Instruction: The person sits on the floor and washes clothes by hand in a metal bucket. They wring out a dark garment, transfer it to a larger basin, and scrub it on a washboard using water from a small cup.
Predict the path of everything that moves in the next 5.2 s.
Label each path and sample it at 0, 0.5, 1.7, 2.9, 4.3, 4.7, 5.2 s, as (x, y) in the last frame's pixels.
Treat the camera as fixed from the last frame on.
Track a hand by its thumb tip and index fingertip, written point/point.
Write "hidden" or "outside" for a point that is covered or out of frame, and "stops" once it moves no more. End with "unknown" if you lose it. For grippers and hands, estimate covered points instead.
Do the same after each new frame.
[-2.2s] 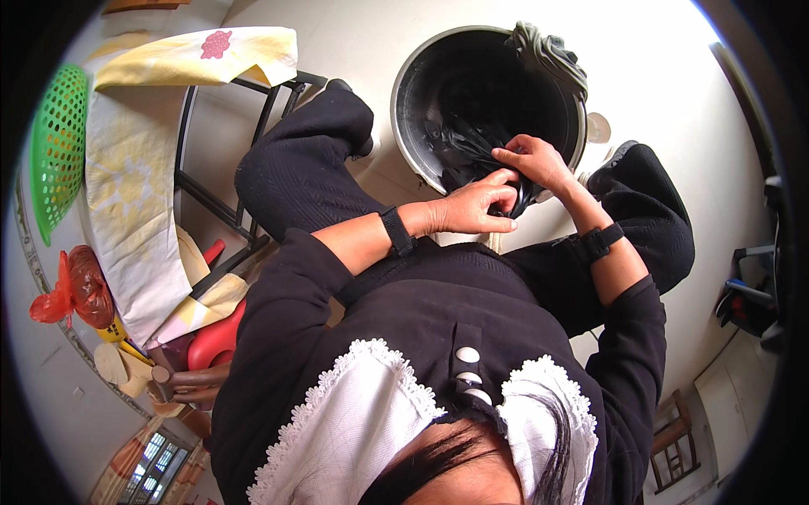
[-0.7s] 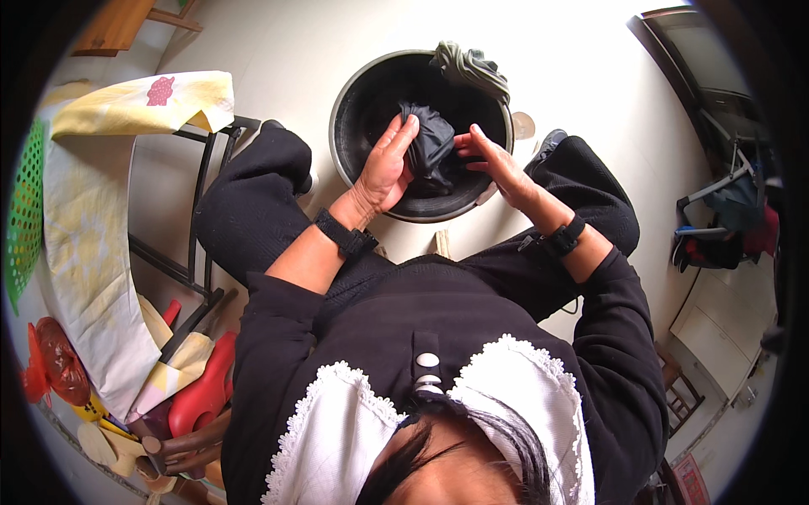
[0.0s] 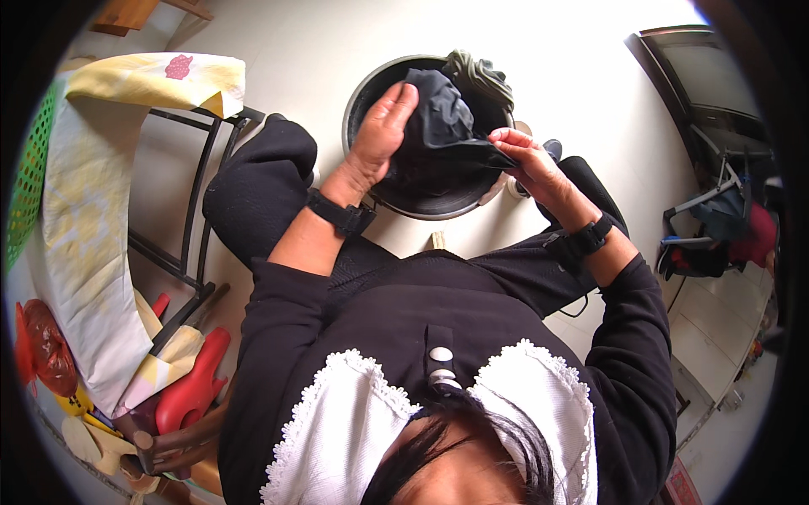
dark garment: (442, 120) (451, 159) (446, 167) (417, 155) (427, 138) stops
grey-green cloth: (482, 76) (482, 76) (482, 76) (482, 76) (428, 149) (432, 156) (458, 185)
small white cup: (522, 130) (522, 130) (522, 130) (522, 130) (522, 130) (522, 130) (516, 155)
left hand: (409, 88)/(430, 86) (436, 118)/(452, 130) (429, 158)/(434, 163) (378, 130)/(378, 137) (432, 132)/(444, 130) (447, 174)/(439, 137) (460, 206)/(452, 207)
right hand: (493, 141)/(488, 137) (478, 169)/(460, 155) (467, 171)/(472, 182) (465, 175)/(461, 161) (462, 179)/(455, 134) (542, 111)/(543, 110) (525, 149)/(528, 146)

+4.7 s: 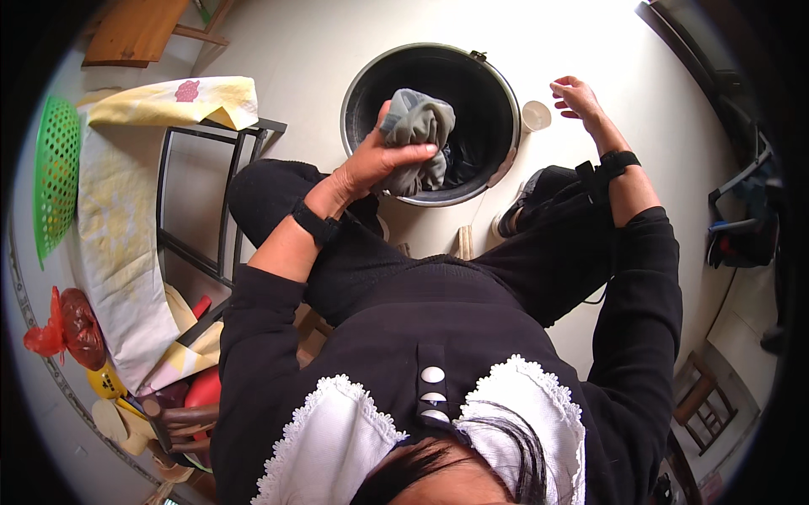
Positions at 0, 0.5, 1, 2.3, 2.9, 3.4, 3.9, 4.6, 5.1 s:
metal bucket: (430, 125) (430, 125) (430, 125) (428, 125) (451, 42) outside hidden hidden hidden
grey-green cloth: (416, 136) (457, 173) (474, 207) (416, 182) (425, 52) outside hidden hidden hidden
small white cup: (535, 116) (542, 141) (567, 131) (682, 312) (710, 318) hidden hidden hidden hidden
left hand: (431, 152)/(424, 118) (458, 187)/(455, 190) (464, 229)/(473, 206) (423, 168)/(423, 165) (436, 43)/(445, 56) outside unknown
right hand: (550, 84)/(553, 84) (550, 133)/(554, 131) (577, 136)/(578, 153) (694, 329)/(682, 339) (723, 334)/(709, 347) unknown

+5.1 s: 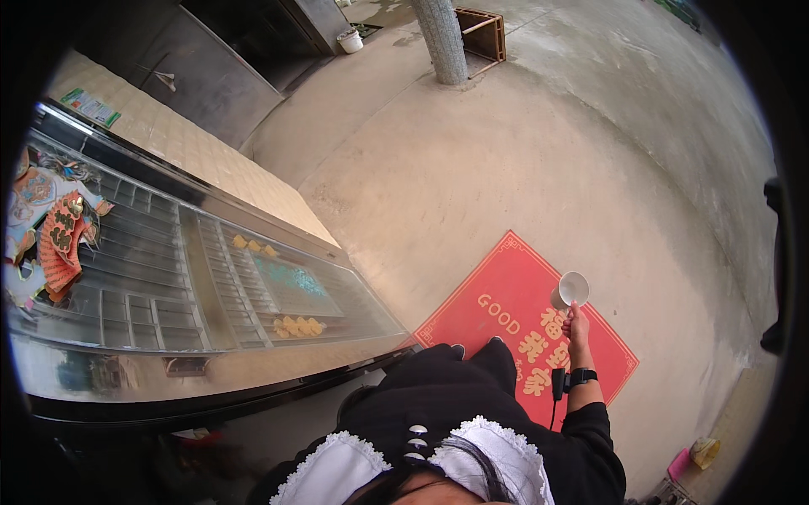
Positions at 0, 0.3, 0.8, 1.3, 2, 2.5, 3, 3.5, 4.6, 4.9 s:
metal bucket: (356, 404) (377, 367) (411, 304) (386, 193) (349, 121) (333, 80) (348, 51) (362, 31) (369, 11) (365, 7)
grey-green cloth: hidden hidden hidden (374, 188) (340, 107) (326, 67) (340, 40) (357, 21) (366, 1) outside
small white cup: (573, 289) (585, 261) (568, 177) (517, 89) (427, 36) (405, 21) (418, 5) outside outside outside
left hand: (380, 369)/(387, 370) (400, 345)/(406, 346) (408, 276)/(415, 277) (375, 183)/(381, 185) (338, 105)/(343, 106) (326, 65)/(329, 66) (339, 39)/(342, 40) (356, 20)/(358, 21) (364, 1)/(366, 2) outside
right hand: (575, 300)/(571, 316) (589, 270)/(588, 285) (574, 181)/(578, 194) (522, 90)/(529, 97) (429, 35)/(433, 38) (408, 21)/(410, 23) (419, 5)/(420, 7) outside outside outside

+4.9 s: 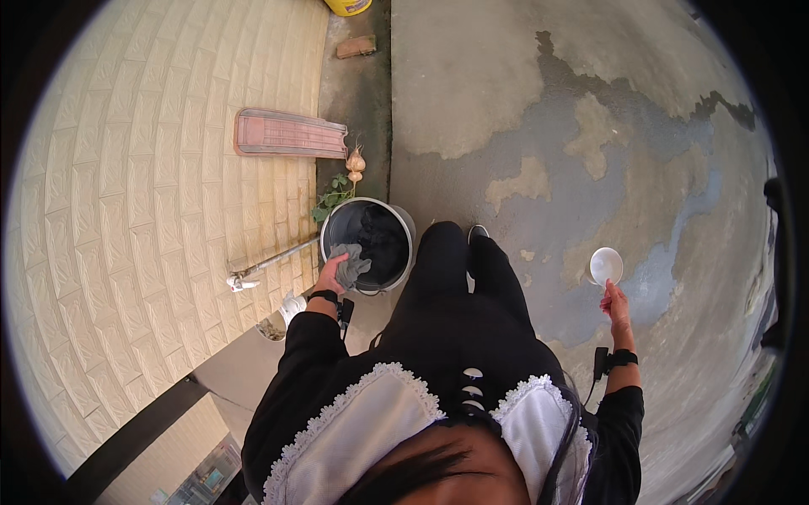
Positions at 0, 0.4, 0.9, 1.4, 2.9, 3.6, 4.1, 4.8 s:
metal bucket: (368, 245) (406, 180) (416, 168) (408, 144) (414, 142) stops
grey-green cloth: (350, 264) (404, 201) (421, 184) (400, 143) outside (371, 67) (399, 74) (473, 82)
small white cup: (605, 266) (623, 149) (561, 49) (509, 3) outside outside outside (419, 9)
large metal basin: hidden hidden outside outside outside (368, 68) (358, 80) (390, 80)
left hand: (347, 254)/(353, 251) (400, 175)/(404, 175) (410, 153)/(413, 154) (385, 111)/(384, 113) outside (344, 45)/(348, 48) (366, 57)/(370, 61) (425, 62)/(435, 61)
right hand: (609, 280)/(606, 296) (631, 153)/(635, 171) (562, 44)/(572, 57) outside/(523, 1) outside outside outside (419, 7)/(426, 11)

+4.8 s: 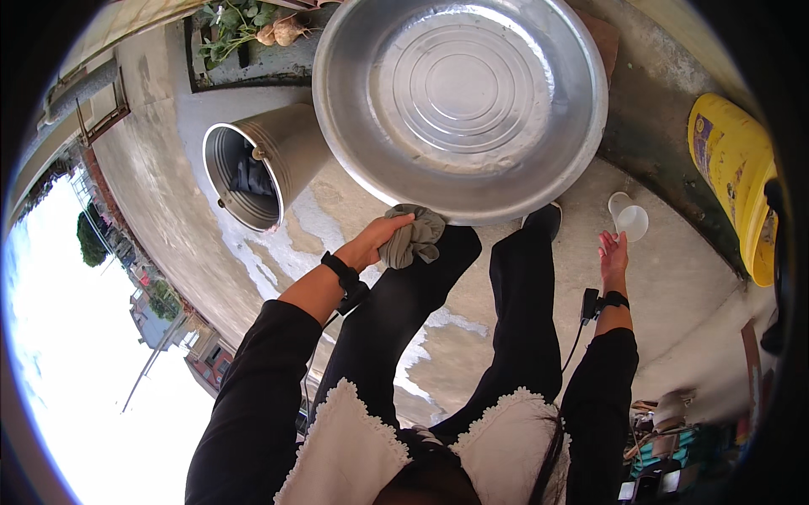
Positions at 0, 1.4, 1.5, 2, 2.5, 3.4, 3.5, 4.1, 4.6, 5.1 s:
metal bucket: (259, 170) (259, 170) (259, 170) (259, 170) (263, 168) (269, 163) (271, 157) (248, 161) (262, 160) (239, 153)
grey-green cloth: (412, 235) (581, 250) stops
left hand: (411, 211)/(419, 221) (312, 279)/(329, 271) (294, 290)/(310, 285) (256, 231)/(261, 233) (253, 211)/(255, 209) (215, 180)/(206, 193) (220, 176)/(209, 190) (250, 167)/(227, 187) (215, 190)/(200, 210) (212, 203)/(216, 200)
right hand: (622, 230)/(610, 232) (626, 264)/(630, 251) (646, 238)/(648, 222) (369, 190)/(382, 183) (322, 170)/(335, 168) (369, 183)/(378, 182) (369, 182)/(378, 180) (346, 197)/(345, 188) (359, 191)/(363, 184) (302, 156)/(321, 141)

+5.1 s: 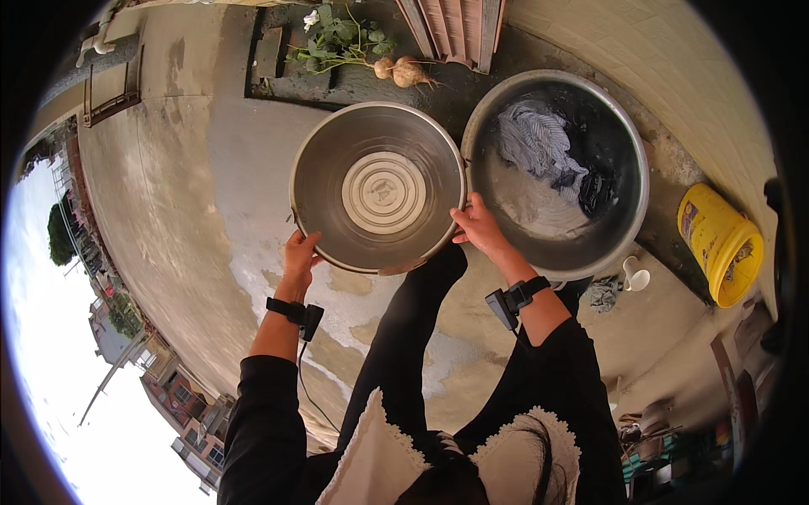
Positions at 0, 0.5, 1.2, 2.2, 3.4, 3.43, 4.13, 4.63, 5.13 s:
metal bucket: (379, 188) (339, 158) (315, 176) (304, 175) stops
dark garment: (594, 170) (594, 170) (594, 170) (594, 170) (594, 170) (594, 170) (594, 170) (594, 170) (600, 191)
grey-green cloth: (603, 293) (603, 293) (603, 293) (603, 293) (635, 311) (640, 315) (359, 175) hidden hidden
pink washboard: (453, 30) (453, 30) outside (461, 179) (528, 173) (529, 174) (544, 184) stops
left hand: (318, 233)/(319, 230) (326, 220)/(324, 217) (323, 230)/(322, 227) (416, 205)/(437, 218) (509, 243)/(483, 239) (509, 245)/(480, 243) (358, 202)/(345, 183) (434, 181)/(417, 154) (537, 170)/(515, 165)
right hand: (452, 211)/(460, 199) (579, 50)/(599, 13) unknown

